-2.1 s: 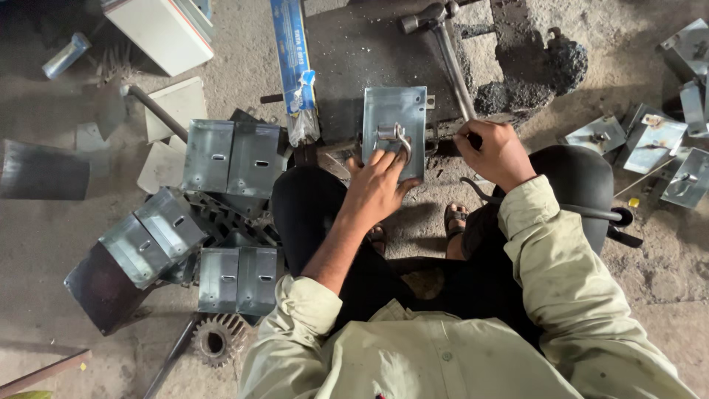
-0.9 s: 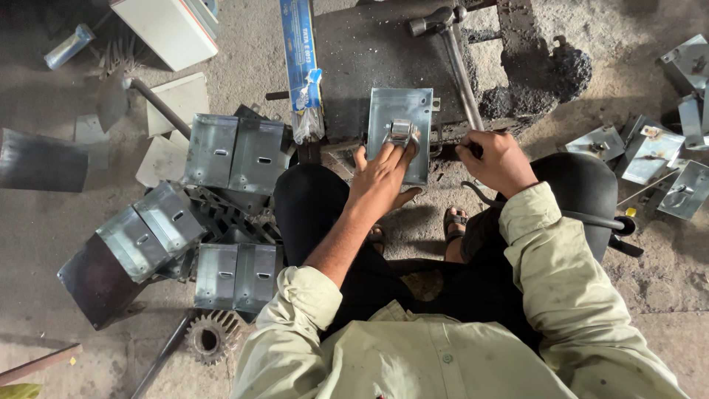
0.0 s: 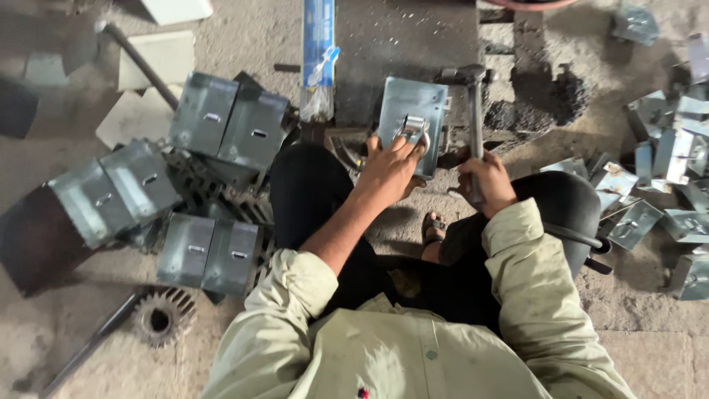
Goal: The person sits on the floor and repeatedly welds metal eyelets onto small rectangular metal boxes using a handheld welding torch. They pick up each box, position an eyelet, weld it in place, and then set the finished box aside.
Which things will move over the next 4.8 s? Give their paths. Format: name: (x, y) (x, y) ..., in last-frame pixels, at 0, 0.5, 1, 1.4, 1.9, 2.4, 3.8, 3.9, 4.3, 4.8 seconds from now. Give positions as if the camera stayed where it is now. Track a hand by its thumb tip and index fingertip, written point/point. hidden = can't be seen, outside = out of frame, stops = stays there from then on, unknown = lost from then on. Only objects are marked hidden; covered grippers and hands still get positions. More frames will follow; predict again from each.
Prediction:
rectangular galvanized metal box: (412, 125) (415, 122) (416, 119) (417, 121) (408, 120) (404, 117) (389, 64) (388, 65) (389, 74) (369, 46)
ball-peen hammer: (476, 116) (470, 193) (443, 147) (598, 216) (515, 107) (474, 123) (442, 95) (421, 111) (432, 85) (459, 69)
left hand: (403, 166)/(418, 149) (426, 175)/(425, 148) (429, 173)/(431, 141) (429, 177)/(425, 145) (423, 170)/(417, 148) (418, 146)/(415, 136) outside/(381, 38) outside/(381, 37) (389, 5)/(380, 37) (327, 30)/(348, 49)
right hand: (465, 166)/(464, 158) (468, 219)/(459, 219) (466, 184)/(459, 189) (551, 196)/(538, 190) (500, 160)/(482, 158) (466, 163)/(472, 156) (447, 156)/(454, 120) (436, 149)/(440, 117) (444, 126)/(450, 98) (500, 113)/(500, 91)

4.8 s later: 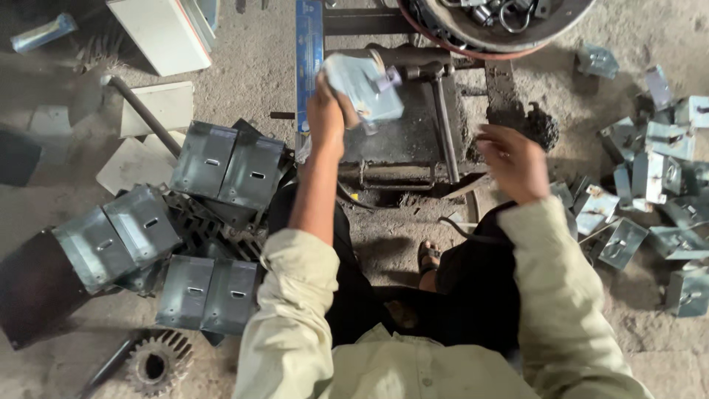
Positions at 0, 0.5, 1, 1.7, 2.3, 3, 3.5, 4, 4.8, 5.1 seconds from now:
rectangular galvanized metal box: (364, 89) (389, 114) (391, 115) (392, 109) (391, 111) (388, 112) (387, 111) stops
black welding electrode holder: (574, 268) (574, 268) (593, 283) (584, 137) (567, 138) (577, 140) (484, 149) (476, 152) stops
left hand: (327, 76)/(345, 91) (382, 115)/(373, 105) (396, 105)/(395, 92) (392, 97)/(388, 90) (387, 99)/(388, 93) (387, 97)/(388, 92) (385, 99)/(384, 93) (385, 98)/(384, 92) (382, 102)/(378, 97) (368, 118)/(356, 113)
right hand: (484, 146)/(483, 127) (637, 292)/(602, 291) (595, 281)/(562, 279) (523, 182)/(588, 156) (519, 187)/(576, 154) (519, 172)/(588, 157) (437, 188)/(492, 163) (432, 191)/(481, 161) stops

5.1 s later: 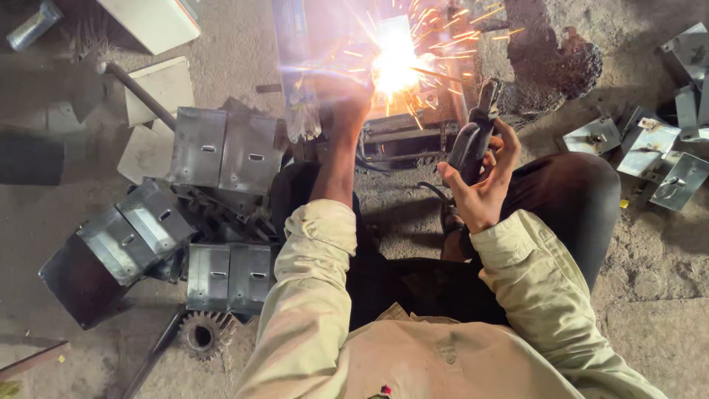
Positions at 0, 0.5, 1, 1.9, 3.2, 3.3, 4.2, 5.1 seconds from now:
rectangular galvanized metal box: (384, 70) (381, 71) (385, 72) (387, 74) (388, 113) (416, 161) (354, 163) (384, 120)
metal ring eyelet: hidden hidden hidden hidden (387, 53) (394, 77) (364, 129) (383, 86)
black welding electrode holder: (474, 133) (484, 130) (475, 134) (578, 132) (636, 254) (636, 254) (636, 254) (593, 122)
left hand: (365, 77)/(352, 72) (370, 62)/(368, 56) (376, 56)/(371, 52) (377, 55)/(381, 49) (328, 96)/(348, 89) (327, 133)/(388, 116) (328, 148)/(398, 144) (350, 133)/(328, 78)
right hand: (444, 167)/(498, 121) (444, 162)/(503, 123) (440, 166)/(497, 122) (540, 156)/(621, 127) (459, 237)/(464, 245) (463, 232)/(465, 228) (691, 263)/(693, 248) (597, 125)/(608, 111)

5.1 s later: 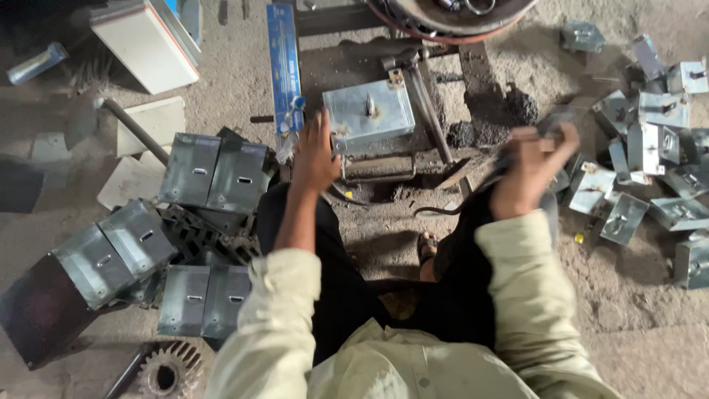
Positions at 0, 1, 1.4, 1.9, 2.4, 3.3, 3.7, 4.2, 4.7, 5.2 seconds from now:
black welding electrode holder: (532, 142) (450, 151) (439, 151) (440, 150) (446, 147) (470, 149) (435, 168) (395, 185) (386, 178) (380, 175)
left hand: (338, 156)/(322, 108) (312, 158)/(307, 147) (312, 159)/(308, 146) (316, 156)/(313, 145) (317, 155)/(316, 145) (334, 163)/(339, 158) (424, 208)/(424, 196) (431, 192)/(424, 177) (411, 184)/(398, 172) (410, 186)/(398, 172)
right hand: (532, 139)/(542, 133) (424, 171)/(469, 129) (421, 174)/(456, 131) (421, 173)/(458, 131) (434, 166)/(460, 129) (457, 159)/(492, 124) (413, 210)/(467, 152) (382, 225)/(395, 179) (376, 218)/(378, 169) (376, 213)/(375, 167)

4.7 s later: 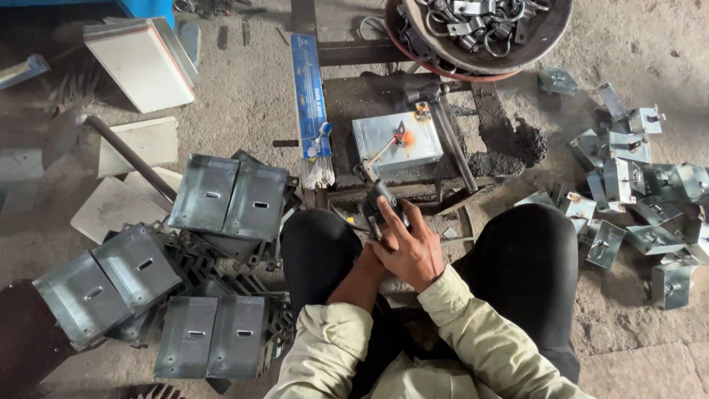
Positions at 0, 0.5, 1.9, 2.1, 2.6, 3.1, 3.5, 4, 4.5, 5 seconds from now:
rectangular galvanized metal box: (397, 141) (397, 141) (397, 141) (397, 141) (397, 141) (397, 141) (397, 141) (397, 141) (423, 140) (692, 161)
metal ring eyelet: (399, 134) (399, 134) (399, 134) (399, 134) (399, 134) (399, 134) (399, 134) (399, 134) (462, 132) hidden
black welding electrode holder: (380, 205) (375, 202) (371, 202) (374, 201) (377, 199) (376, 195) (433, 208) (577, 276) (562, 275) (562, 275)
left hand: (405, 212)/(394, 200) (405, 214)/(395, 200) (401, 212)/(390, 201) (401, 213)/(391, 201) (400, 207)/(390, 195) (402, 206)/(393, 193) (408, 219)/(410, 203) (349, 189)/(327, 129) (368, 164)/(353, 134) (569, 265)/(577, 223)
right hand: (372, 245)/(381, 196) (372, 240)/(379, 194) (371, 235)/(372, 195) (371, 235)/(375, 192) (372, 238)/(376, 193) (371, 234)/(375, 189) (411, 233)/(452, 202) (598, 272)/(570, 275) (470, 244)/(463, 239) (412, 282)/(411, 270)

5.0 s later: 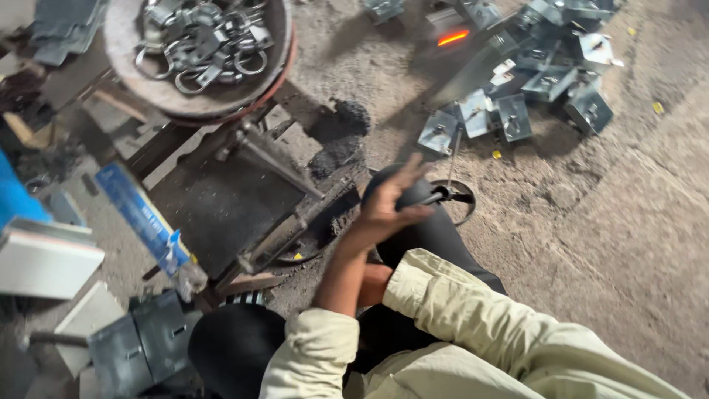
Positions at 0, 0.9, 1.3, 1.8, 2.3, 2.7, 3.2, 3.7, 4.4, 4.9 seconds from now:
rectangular galvanized metal box: hidden outside outside (154, 299) (203, 236) (249, 244) (244, 248) (244, 248) (244, 248) (229, 240)
metal ring eyelet: hidden hidden hidden hidden hidden hidden hidden (208, 80) (219, 233) (251, 235)
left hand: (425, 214)/(418, 158) outside outside (184, 296)/(162, 288) (253, 254)/(238, 239) (275, 281)/(282, 277) (286, 161)/(254, 116) (256, 101)/(242, 87) (192, 227)/(202, 224) (272, 261)/(265, 243)
right hand: (342, 300)/(337, 288) (260, 306)/(247, 292) (279, 296)/(265, 280) (297, 275)/(288, 259) (310, 269)/(300, 250) (319, 286)/(311, 266) (319, 301)/(309, 281) (327, 317)/(332, 308) (252, 232)/(265, 226) (252, 231)/(253, 223)

